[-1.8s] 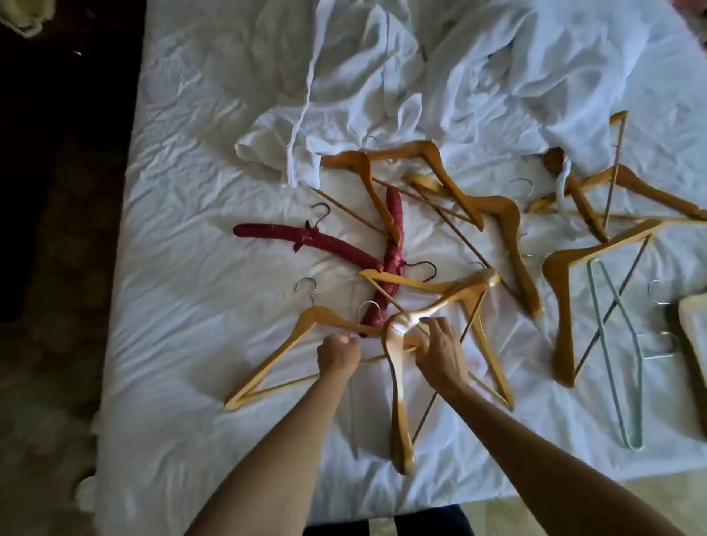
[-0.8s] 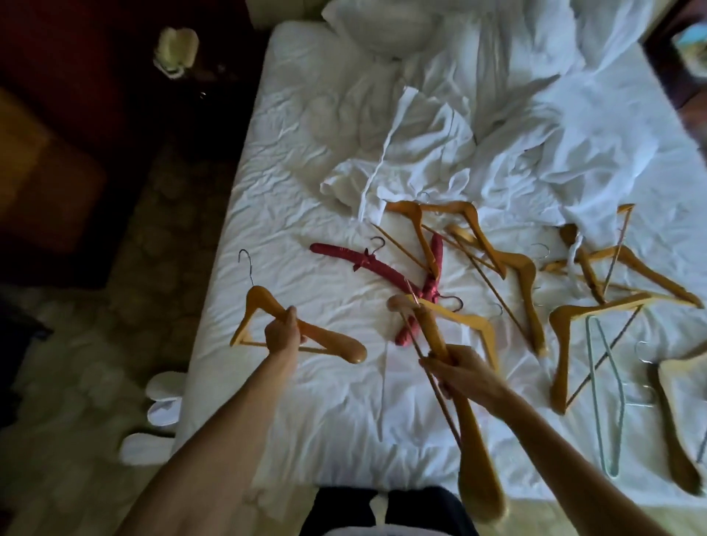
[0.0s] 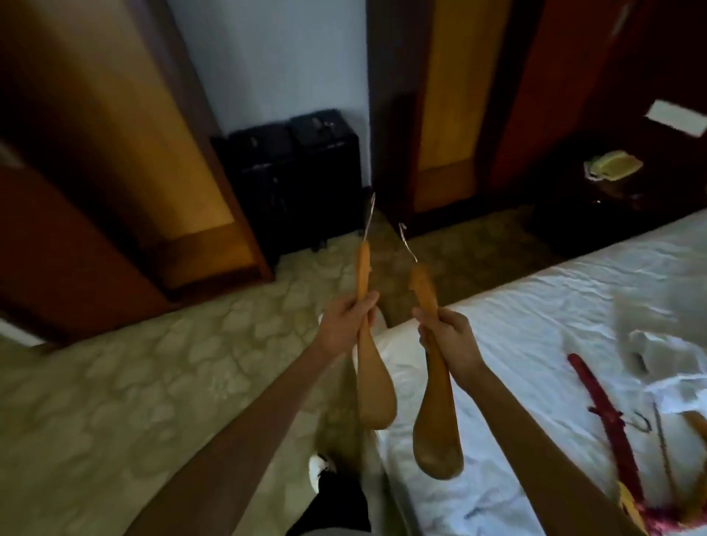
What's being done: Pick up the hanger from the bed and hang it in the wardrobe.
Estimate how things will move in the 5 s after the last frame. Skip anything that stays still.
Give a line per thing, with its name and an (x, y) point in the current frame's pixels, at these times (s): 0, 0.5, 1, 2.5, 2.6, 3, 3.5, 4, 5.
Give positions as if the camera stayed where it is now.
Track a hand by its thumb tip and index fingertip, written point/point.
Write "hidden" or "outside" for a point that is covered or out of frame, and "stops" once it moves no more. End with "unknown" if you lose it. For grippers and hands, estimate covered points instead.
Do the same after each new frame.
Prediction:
light wooden hanger: (368, 335) (131, 266) (53, 173) outside outside outside outside hidden hidden
wide wooden hanger with worn tip: (434, 359) (165, 253) (80, 159) hidden hidden hidden outside hidden hidden
left hand: (374, 293)/(373, 321) (116, 229)/(126, 251) (32, 136)/(44, 159) outside outside unknown
right hand: (413, 311)/(417, 329) (154, 219)/(157, 239) (63, 130)/(68, 148) unknown

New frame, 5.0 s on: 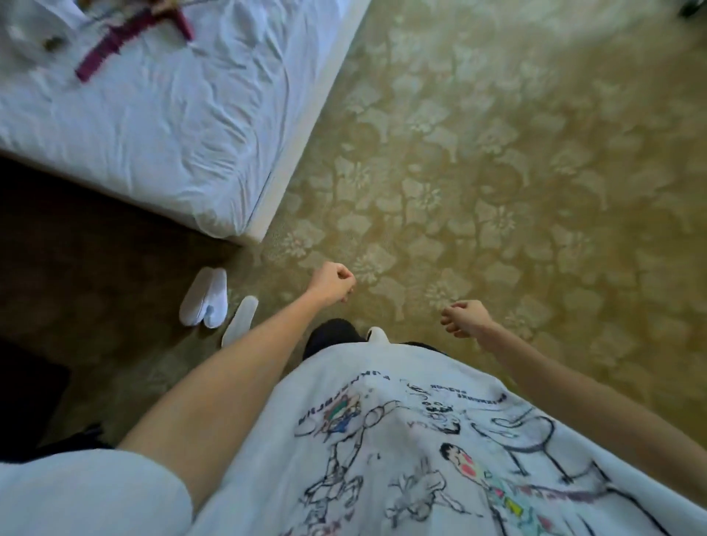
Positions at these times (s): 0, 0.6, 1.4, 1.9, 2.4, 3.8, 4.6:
left hand: (350, 280)/(353, 284) (354, 144)/(359, 146) outside outside outside outside outside
right hand: (446, 312)/(443, 317) (421, 81)/(418, 87) outside outside outside outside outside

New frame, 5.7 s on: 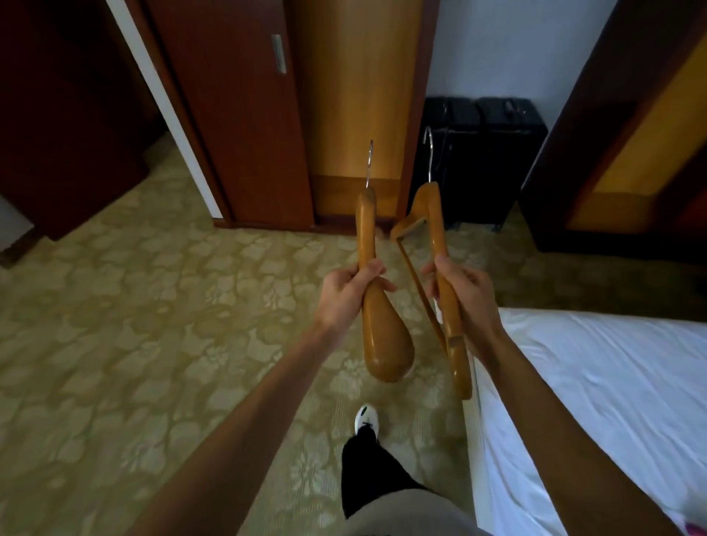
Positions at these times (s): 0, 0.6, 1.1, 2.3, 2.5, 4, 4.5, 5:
wide-shouldered wooden hanger: (373, 287) (320, 121) (309, 63) outside outside outside hidden hidden
slim notched wooden hanger: (442, 282) (353, 114) (335, 57) outside outside outside hidden hidden
left hand: (378, 262)/(388, 276) (320, 101)/(328, 112) (308, 43)/(314, 57) outside outside outside (390, 63)/(390, 65) (361, 146)/(359, 147)
right hand: (439, 258)/(420, 277) (348, 98)/(341, 111) (331, 41)/(325, 55) outside outside outside (392, 67)/(392, 66) (352, 144)/(353, 155)

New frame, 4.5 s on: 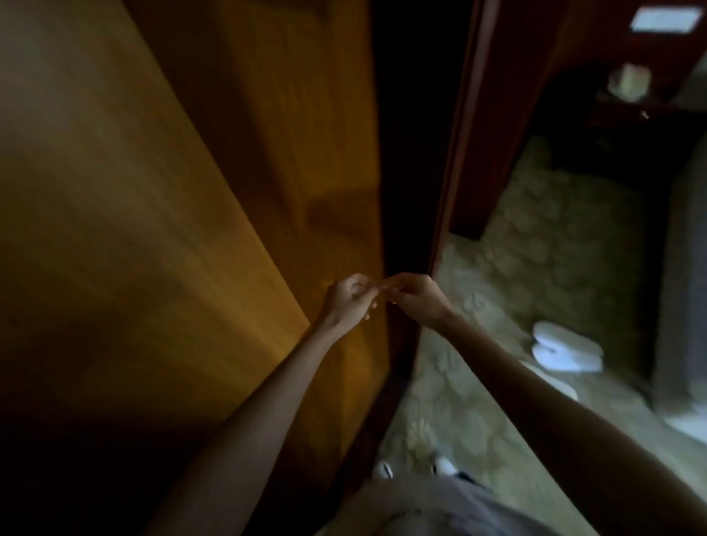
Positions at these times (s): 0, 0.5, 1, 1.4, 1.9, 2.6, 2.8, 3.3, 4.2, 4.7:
left hand: (372, 290)/(373, 294) (511, 467)/(504, 470) outside outside outside outside outside outside outside outside
right hand: (390, 294)/(380, 292) (518, 496)/(526, 498) outside outside outside unknown

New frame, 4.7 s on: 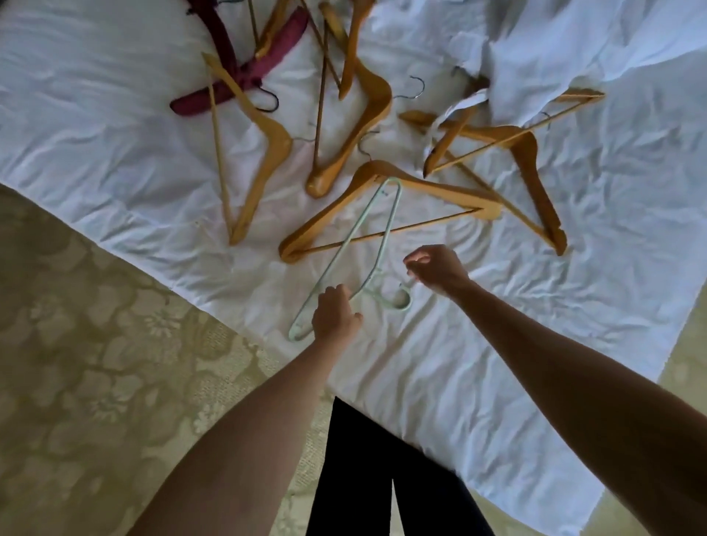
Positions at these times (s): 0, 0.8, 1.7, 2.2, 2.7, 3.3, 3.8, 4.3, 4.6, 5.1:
mint green plastic hanger: (351, 260) (260, 238) (271, 280) (115, 443) outside hidden hidden hidden hidden hidden
wide glossy wooden hanger: (384, 201) (380, 193) (382, 309) (233, 474) hidden hidden hidden hidden hidden hidden
left hand: (358, 313)/(348, 297) (275, 272)/(278, 280) (277, 271)/(292, 287) (75, 462)/(146, 461) unknown
right hand: (410, 266)/(405, 266) (336, 208)/(347, 204) (362, 300)/(366, 316) outside/(204, 480) unknown

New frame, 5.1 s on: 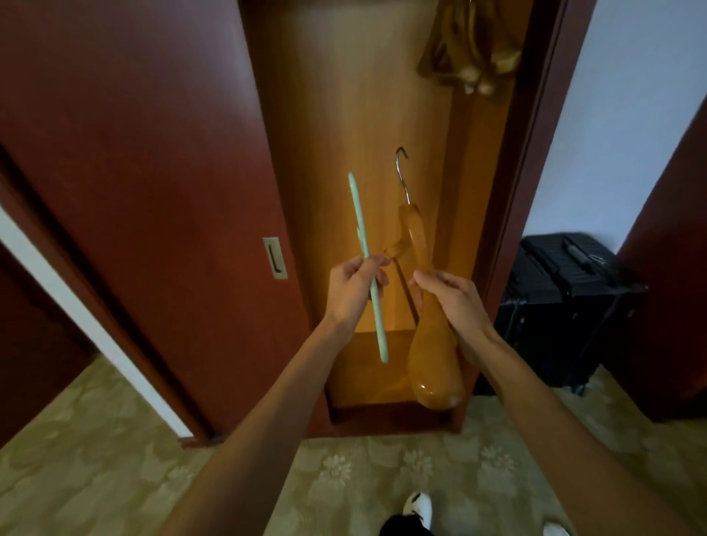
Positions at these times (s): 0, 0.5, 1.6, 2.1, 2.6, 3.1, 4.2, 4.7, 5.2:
mint green plastic hanger: (368, 267) (349, 126) (410, 15) (418, 16) (414, 32) (421, 45) hidden hidden hidden
wide glossy wooden hanger: (428, 304) (382, 151) (429, 62) (429, 66) (429, 69) (429, 74) hidden hidden hidden
left hand: (379, 257)/(391, 269) (357, 115)/(364, 127) (415, 3)/(420, 16) (424, 6)/(426, 16) (416, 21)/(416, 45) (409, 183)/(411, 175) (437, 423)/(434, 424) outside outside
right hand: (413, 270)/(407, 283) (373, 116)/(367, 126) (417, 28)/(418, 34) unknown

